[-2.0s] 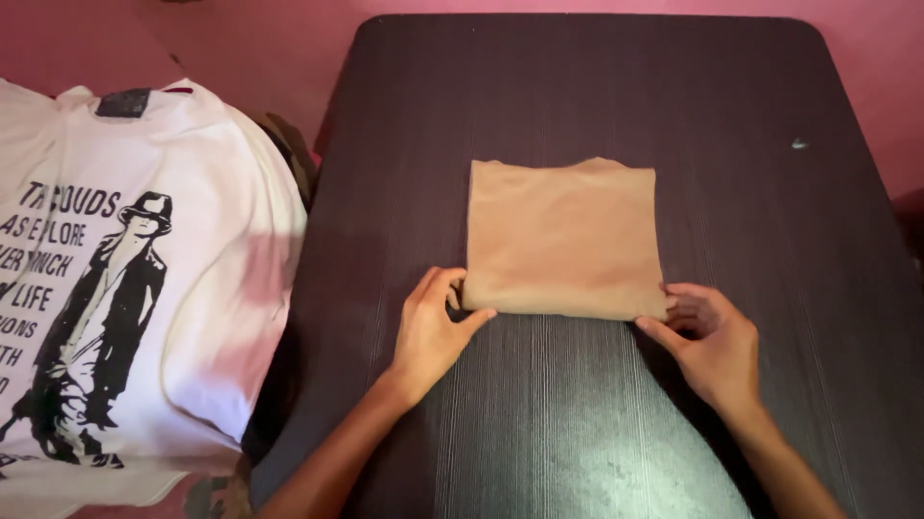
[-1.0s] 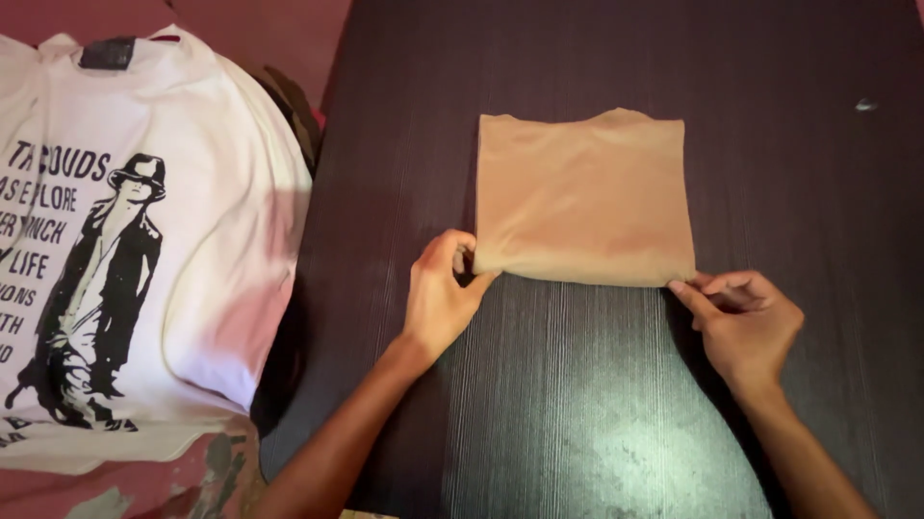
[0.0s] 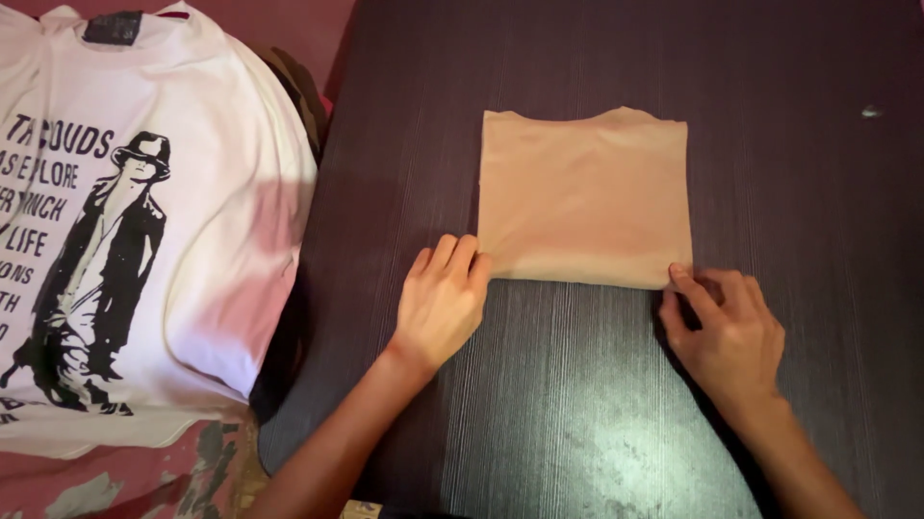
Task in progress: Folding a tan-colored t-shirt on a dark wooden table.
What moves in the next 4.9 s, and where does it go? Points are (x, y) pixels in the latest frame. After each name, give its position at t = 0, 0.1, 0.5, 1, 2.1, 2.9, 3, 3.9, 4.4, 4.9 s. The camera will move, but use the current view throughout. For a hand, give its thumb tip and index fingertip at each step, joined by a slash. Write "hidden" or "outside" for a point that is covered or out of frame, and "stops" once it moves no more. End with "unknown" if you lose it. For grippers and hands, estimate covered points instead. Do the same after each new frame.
tan t-shirt: (585, 200) (584, 198) (584, 190) (587, 194) (590, 195) (589, 199) (590, 198) (582, 199) (583, 200) (605, 192)
left hand: (471, 275)/(476, 268) (471, 275)/(475, 266) (473, 269)/(481, 231) (505, 277)/(483, 242) (583, 173)/(550, 113) (581, 237)/(551, 172) (567, 246)/(535, 174) (550, 193)/(542, 149) (537, 176)/(537, 155) (556, 199)/(525, 207)
right hand: (678, 288)/(680, 266) (676, 286)/(678, 263) (642, 215)/(646, 200) (594, 190)/(631, 144) (610, 182)/(653, 138) (594, 228)/(618, 178) (600, 239)/(626, 181) (628, 211)/(639, 168) (639, 268)/(636, 179) (687, 180)/(711, 190)

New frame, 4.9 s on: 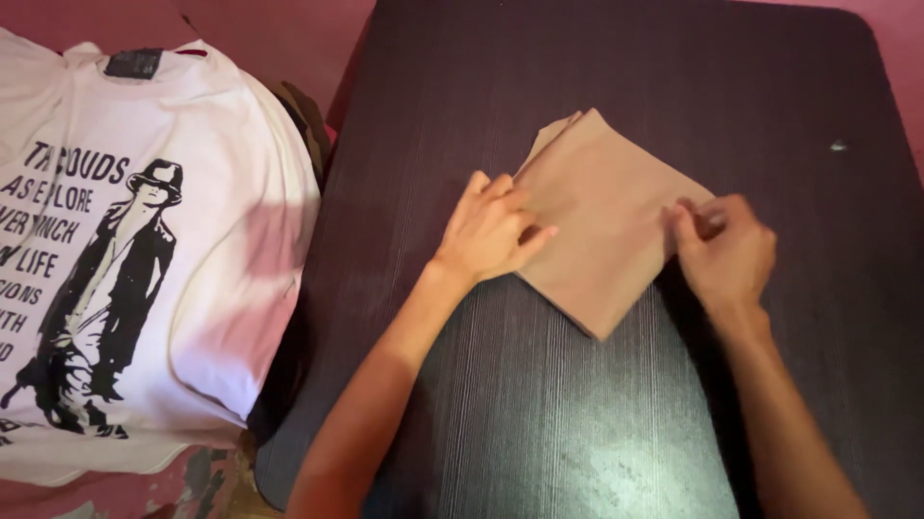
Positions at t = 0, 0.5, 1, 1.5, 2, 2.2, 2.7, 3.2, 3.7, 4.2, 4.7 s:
tan t-shirt: (601, 221) (583, 215) (581, 223) (587, 245) (595, 236) (616, 199) (573, 239) (581, 232) (580, 219) (575, 213) (579, 195)
left hand: (553, 227)/(522, 233) (517, 202)/(507, 212) (515, 199)/(497, 166) (508, 220)/(490, 150) (533, 195)/(527, 195) (535, 179)/(524, 179) (464, 302)/(494, 274) (494, 308)/(498, 295) (498, 291)/(486, 303) (483, 294)/(482, 278) (479, 269)/(486, 263)
right hand: (681, 211)/(704, 221) (632, 233)/(658, 189) (641, 208)/(660, 194) (649, 249)/(648, 200) (678, 203)/(685, 215) (683, 214)/(704, 222) (671, 278)/(661, 275) (649, 350)/(661, 330) (639, 317)/(652, 300) (652, 309)/(660, 300) (658, 292)/(669, 288)

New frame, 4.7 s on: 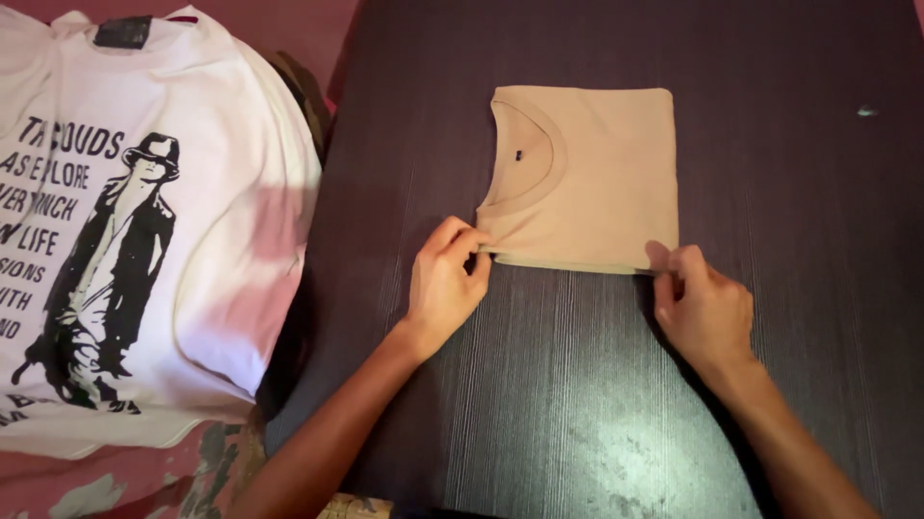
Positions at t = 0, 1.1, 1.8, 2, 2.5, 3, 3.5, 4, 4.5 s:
tan t-shirt: (582, 179) (574, 186) (561, 190) (556, 190) (490, 136) (458, 52) (462, 29) (458, 26) (458, 21)
left hand: (482, 255)/(488, 249) (487, 259)/(492, 266) (498, 276)/(488, 260) (508, 280)/(495, 247) (504, 254)/(477, 198) (469, 143)/(452, 108) (470, 110)/(450, 75) (466, 104)/(447, 68) (465, 105)/(431, 63)
right hand: (663, 275)/(674, 271) (652, 289)/(643, 278) (638, 293)/(633, 279) (628, 289)/(627, 277) (551, 243)/(562, 207) (505, 147)/(524, 116) (500, 120)/(520, 84) (495, 117)/(518, 70) (492, 120)/(522, 71)

